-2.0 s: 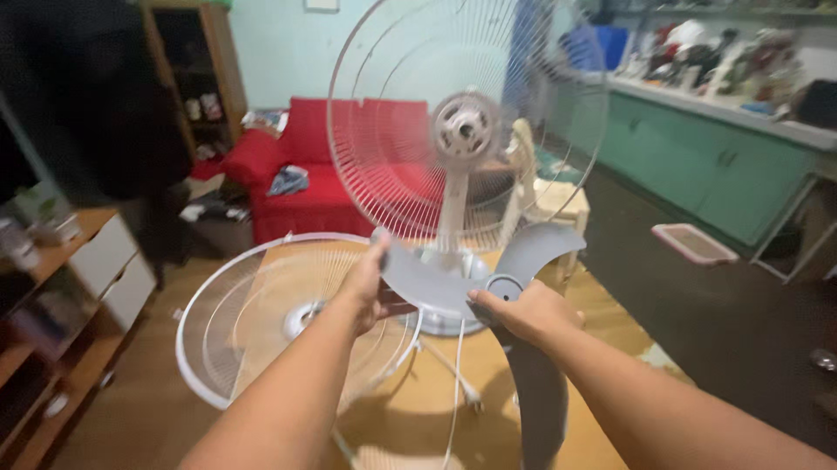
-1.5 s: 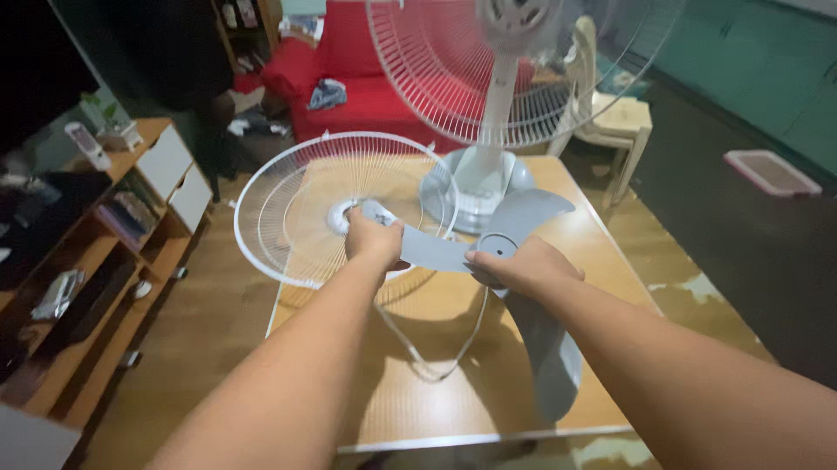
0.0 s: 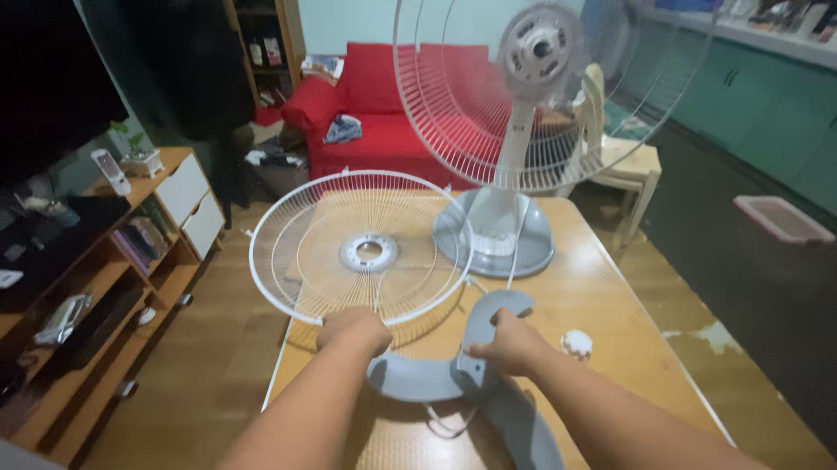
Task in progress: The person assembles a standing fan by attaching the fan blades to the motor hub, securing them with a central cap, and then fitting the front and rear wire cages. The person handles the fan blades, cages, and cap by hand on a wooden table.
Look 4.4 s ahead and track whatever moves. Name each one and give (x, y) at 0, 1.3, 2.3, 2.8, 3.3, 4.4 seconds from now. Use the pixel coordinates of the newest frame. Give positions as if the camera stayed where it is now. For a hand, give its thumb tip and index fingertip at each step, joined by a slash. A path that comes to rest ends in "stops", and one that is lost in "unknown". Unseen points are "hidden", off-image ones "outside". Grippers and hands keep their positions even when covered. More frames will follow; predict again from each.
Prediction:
white plastic guard lock nut: (539, 50) (523, 29) (521, 53) (524, 57) stops
rear wire fan cage: (547, 63) (547, 63) (535, 54) (530, 55) stops
left hand: (374, 339)/(363, 331) (497, 31)/outside (495, 80)/(504, 29) (495, 62)/(513, 13) (487, 74)/(513, 11) (478, 60)/(507, 17)
right hand: (467, 352)/(499, 316) (525, 44)/outside (513, 78)/(526, 39) (518, 63)/(533, 48) (510, 69)/(550, 45) (518, 59)/(559, 45)

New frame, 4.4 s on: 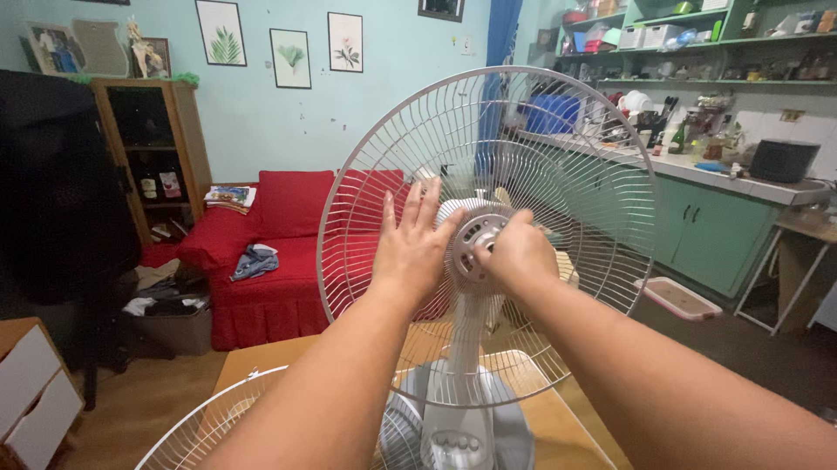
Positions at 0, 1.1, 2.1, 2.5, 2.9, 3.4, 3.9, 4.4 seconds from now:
left hand: (433, 249)/(461, 204) (430, 271)/(459, 219) (430, 278)/(451, 225) (438, 298)/(443, 231) (437, 276)/(451, 223) (472, 250)/(492, 218) (473, 243)/(473, 224) (471, 254)/(470, 232)
right hand: (478, 245)/(521, 227) (480, 250)/(502, 228) (478, 253)/(475, 228) (471, 249)/(495, 231) (470, 240)/(494, 222) (512, 246)/(503, 237) (486, 265)/(498, 228) (475, 253)/(510, 230)

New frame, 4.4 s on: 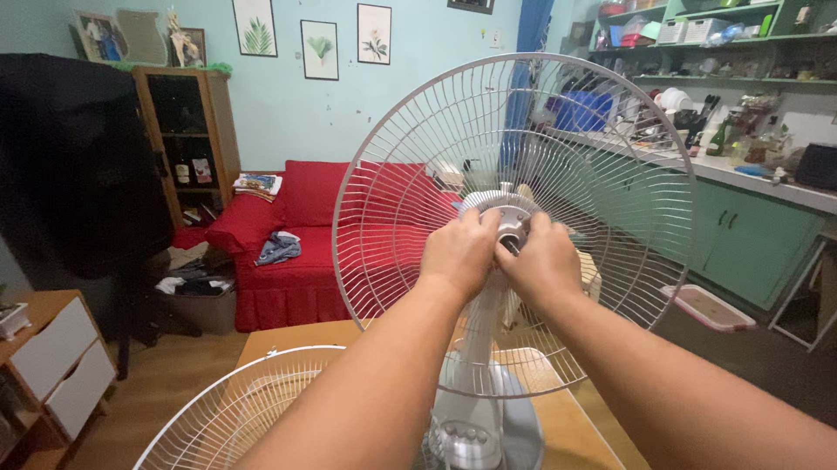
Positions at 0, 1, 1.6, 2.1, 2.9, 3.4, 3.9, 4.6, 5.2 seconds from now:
left hand: (489, 247)/(490, 224) (486, 255)/(480, 249) (482, 247)/(495, 194) (488, 245)/(503, 209) (505, 250)/(495, 218) (505, 241)/(510, 220) (508, 245)/(505, 217) (490, 238)/(502, 222) (499, 239)/(488, 216)
right hand: (493, 246)/(530, 225) (497, 257)/(512, 234) (511, 239)/(519, 225) (499, 265)/(519, 218) (511, 266)/(527, 220) (519, 261)/(530, 226) (518, 261)/(527, 224) (518, 267)/(526, 233) (516, 262)/(527, 218)

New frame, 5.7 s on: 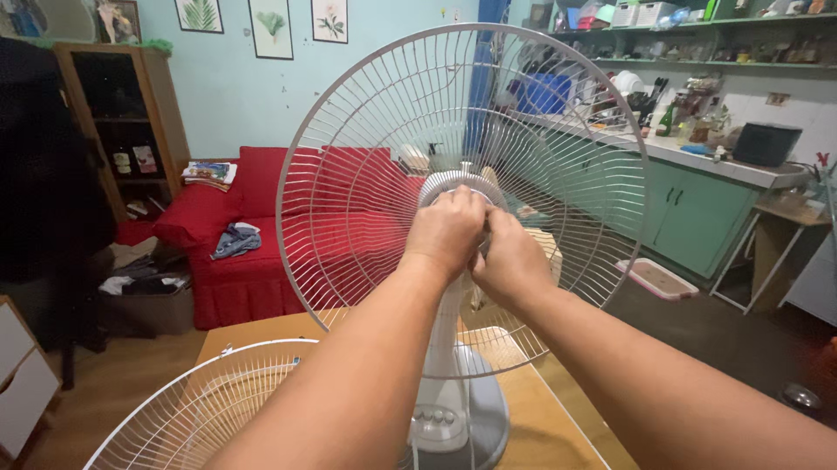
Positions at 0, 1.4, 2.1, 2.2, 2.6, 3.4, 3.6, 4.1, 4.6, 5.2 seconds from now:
left hand: (469, 228)/(469, 209) (463, 252)/(444, 217) (463, 222)/(457, 208) (463, 227)/(459, 209) (462, 225)/(466, 211) (477, 252)/(454, 206) (463, 234)/(470, 208) (472, 245)/(454, 209) (466, 224)/(467, 212) (467, 231)/(453, 211)
right hand: (473, 249)/(484, 213) (476, 248)/(483, 206) (483, 247)/(480, 217) stops

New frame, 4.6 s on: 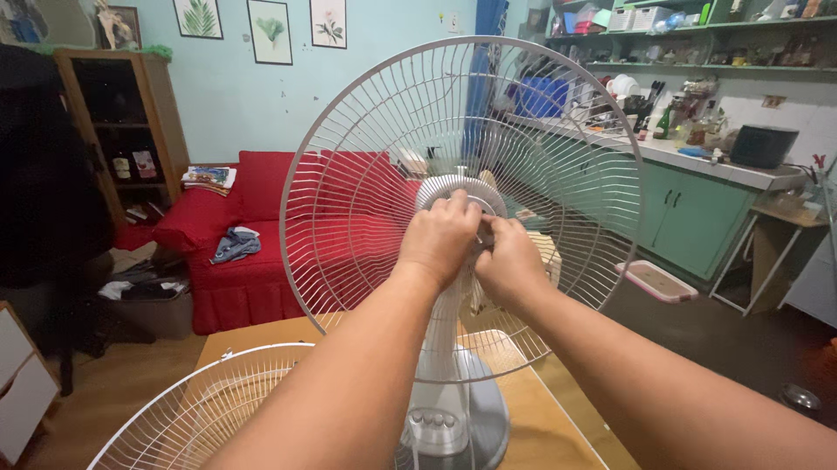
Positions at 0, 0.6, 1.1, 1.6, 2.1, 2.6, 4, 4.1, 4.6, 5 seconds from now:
white plastic guard lock nut: (481, 230) (478, 226) (471, 229) (443, 224) (443, 224) (453, 227) stops
rear wire fan cage: (460, 210) (460, 210) (463, 214) (448, 222) (437, 213) (437, 219) (444, 220) stops
left hand: (465, 226)/(466, 215) (467, 233)/(452, 213) (448, 242)/(456, 209) (416, 226)/(426, 207) (401, 213)/(421, 183) (404, 181)/(439, 126) (400, 222)/(437, 196) (394, 223)/(437, 195) stops
right hand: (491, 251)/(484, 220) (488, 247)/(484, 212) (454, 253)/(473, 215) (434, 243)/(465, 216) (450, 231)/(448, 216) (446, 237)/(469, 210) (438, 239)/(481, 207) (442, 235)/(480, 206) (437, 238)/(472, 206) (442, 240)/(461, 203)

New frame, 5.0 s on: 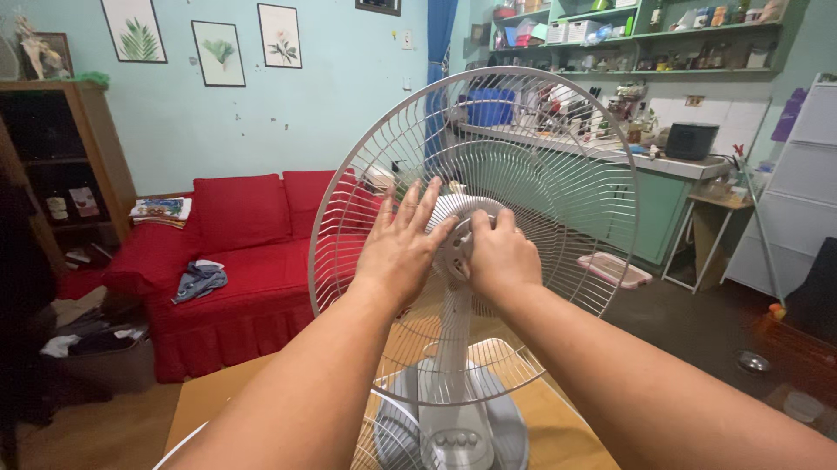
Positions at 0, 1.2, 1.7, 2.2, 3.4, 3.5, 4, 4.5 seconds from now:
left hand: (416, 249)/(454, 215) (402, 259)/(450, 214) (407, 259)/(451, 216) (409, 264)/(448, 222) (411, 259)/(451, 220) (408, 269)/(447, 224) (413, 273)/(451, 223) (416, 269)/(455, 227)
right hand: (463, 256)/(479, 217) (459, 251)/(502, 225) (464, 261)/(494, 229) (465, 248)/(500, 225) (474, 262)/(479, 223) (475, 257)/(477, 227) (465, 262)/(483, 220) (469, 267)/(487, 221)

